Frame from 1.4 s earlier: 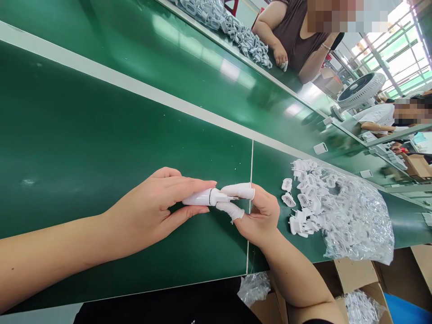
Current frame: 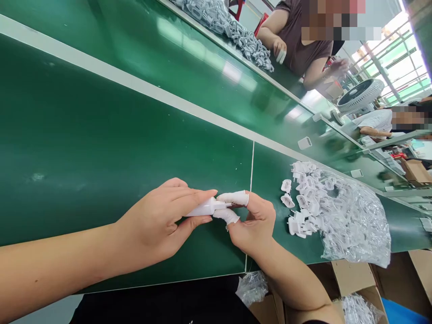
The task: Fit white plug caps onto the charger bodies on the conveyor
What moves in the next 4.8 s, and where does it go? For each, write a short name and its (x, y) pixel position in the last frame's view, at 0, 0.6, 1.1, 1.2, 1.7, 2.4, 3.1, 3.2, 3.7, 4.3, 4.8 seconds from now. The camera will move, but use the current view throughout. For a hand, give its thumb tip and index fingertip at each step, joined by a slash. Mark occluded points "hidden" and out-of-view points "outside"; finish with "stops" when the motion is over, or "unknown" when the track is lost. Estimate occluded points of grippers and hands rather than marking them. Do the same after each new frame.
white charger with two-pin cap fitted: (205, 207) (210, 190) (210, 198) (212, 200) (237, 187) (220, 78) (202, 57) stops
white charger body: (305, 143) (305, 143) (305, 143) (305, 143) (305, 143) (305, 143) (305, 143) (305, 143) (290, 146) (227, 197) (217, 189)
white two-pin plug cap: (286, 185) (286, 185) (286, 185) (286, 185) (286, 185) (271, 171) (277, 168) (272, 170) (283, 166) (233, 187) (226, 189)
left hand: (204, 212)/(220, 201) (218, 187)/(214, 182) (214, 199)/(206, 195) (215, 202)/(205, 199) (217, 182)/(203, 167) (213, 83)/(180, 64) (258, 120)/(252, 110) (260, 122)/(253, 107) (260, 136)/(255, 135) (214, 195)/(218, 180) (213, 197)/(222, 189)
right hand: (219, 205)/(217, 204) (199, 217)/(217, 184) (211, 207)/(210, 188) (214, 209)/(211, 190) (218, 196)/(228, 163) (266, 175)/(268, 160) (283, 153)/(269, 159) (276, 152)/(265, 160) (271, 171)/(271, 156) (228, 188)/(230, 171) (226, 193)/(225, 187)

